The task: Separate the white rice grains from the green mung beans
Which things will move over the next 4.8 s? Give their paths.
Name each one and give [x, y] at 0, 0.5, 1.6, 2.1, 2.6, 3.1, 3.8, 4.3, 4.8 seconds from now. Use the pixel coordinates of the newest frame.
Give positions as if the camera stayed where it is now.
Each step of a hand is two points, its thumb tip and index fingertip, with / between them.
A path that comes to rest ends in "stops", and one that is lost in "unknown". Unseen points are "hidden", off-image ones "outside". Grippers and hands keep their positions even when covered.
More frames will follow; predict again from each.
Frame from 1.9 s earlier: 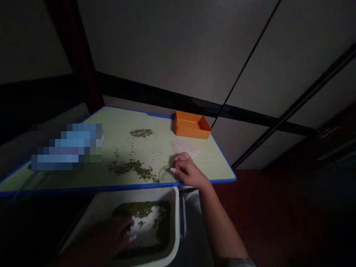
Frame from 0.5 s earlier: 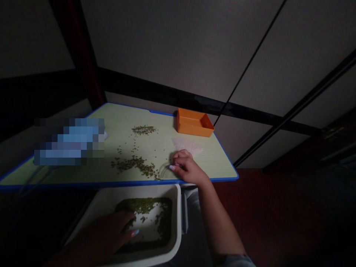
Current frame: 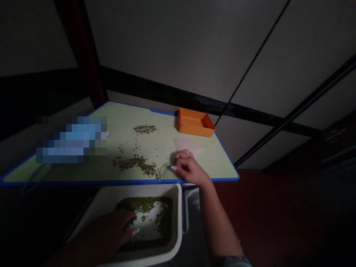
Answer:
curved metal tweezers: [169, 168] [169, 165] [174, 161] [175, 160] [172, 164] [178, 157] [181, 154] [178, 156] [178, 150]
right hand: [169, 169]/[180, 171] [170, 167]/[181, 170] [176, 163]/[184, 168] [178, 162]/[186, 168] [174, 165]/[183, 171] [181, 159]/[185, 167] [184, 156]/[186, 163] [181, 158]/[185, 165] [181, 153]/[183, 158]

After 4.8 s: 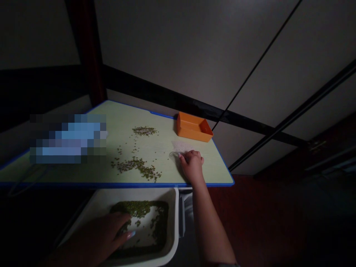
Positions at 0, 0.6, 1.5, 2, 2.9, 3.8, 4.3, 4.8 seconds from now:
curved metal tweezers: [176, 154] [174, 159] [170, 153] [177, 146] [177, 142] [180, 140] [153, 148] [159, 166]
right hand: [179, 157]/[181, 162] [176, 162]/[181, 168] [174, 156]/[175, 161] [179, 149]/[181, 152] [179, 143]/[180, 147] [183, 140]/[182, 147] [153, 149]/[156, 149] [160, 167]/[160, 168]

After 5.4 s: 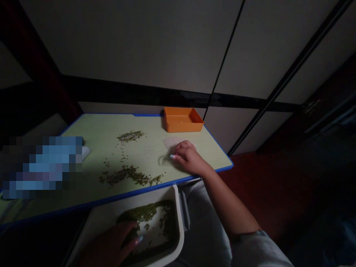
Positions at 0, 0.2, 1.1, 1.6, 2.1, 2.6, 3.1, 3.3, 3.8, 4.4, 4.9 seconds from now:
curved metal tweezers: [167, 156] [170, 159] [168, 171] [169, 169] [168, 170] [163, 165] [168, 157] [164, 155] [167, 163] [166, 172] [170, 161]
right hand: [169, 160]/[172, 162] [171, 160]/[176, 163] [169, 173]/[178, 177] [171, 171]/[179, 176] [170, 171]/[177, 177] [166, 167]/[171, 173] [169, 159]/[173, 163] [165, 157]/[169, 160] [170, 164]/[174, 168] [167, 175]/[175, 179] [172, 163]/[179, 169]

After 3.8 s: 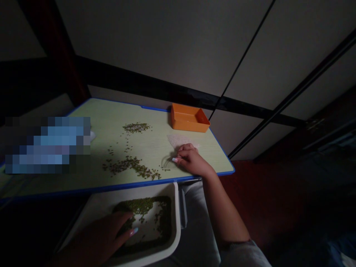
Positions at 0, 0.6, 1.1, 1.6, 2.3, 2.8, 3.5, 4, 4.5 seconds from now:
curved metal tweezers: [170, 159] [168, 168] [172, 158] [169, 160] [166, 164] [170, 168] [169, 169] [168, 169] [170, 166]
right hand: [172, 161]/[176, 165] [169, 171]/[176, 176] [175, 160]/[180, 167] [171, 162]/[179, 169] [169, 165]/[174, 171] [171, 170]/[179, 175] [171, 170]/[179, 176] [170, 170]/[179, 176] [173, 168]/[181, 175]

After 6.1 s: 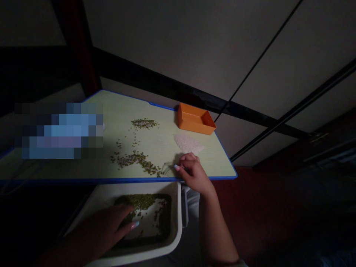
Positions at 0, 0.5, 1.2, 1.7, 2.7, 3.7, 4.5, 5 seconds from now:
curved metal tweezers: [172, 166] [169, 166] [167, 165] [168, 165] [164, 165] [175, 164] [173, 166] [180, 159]
right hand: [173, 168]/[182, 175] [171, 168]/[180, 175] [168, 167]/[178, 174] [169, 168]/[179, 175] [165, 167]/[174, 173] [177, 166]/[184, 173] [173, 168]/[179, 177] [182, 161]/[185, 170]

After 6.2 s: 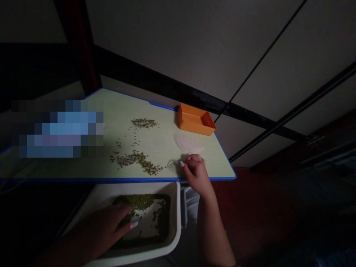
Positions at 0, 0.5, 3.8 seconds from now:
curved metal tweezers: [177, 162] [173, 163] [184, 143]
right hand: [180, 164]/[185, 173] [176, 164]/[184, 173] [185, 144]/[190, 145]

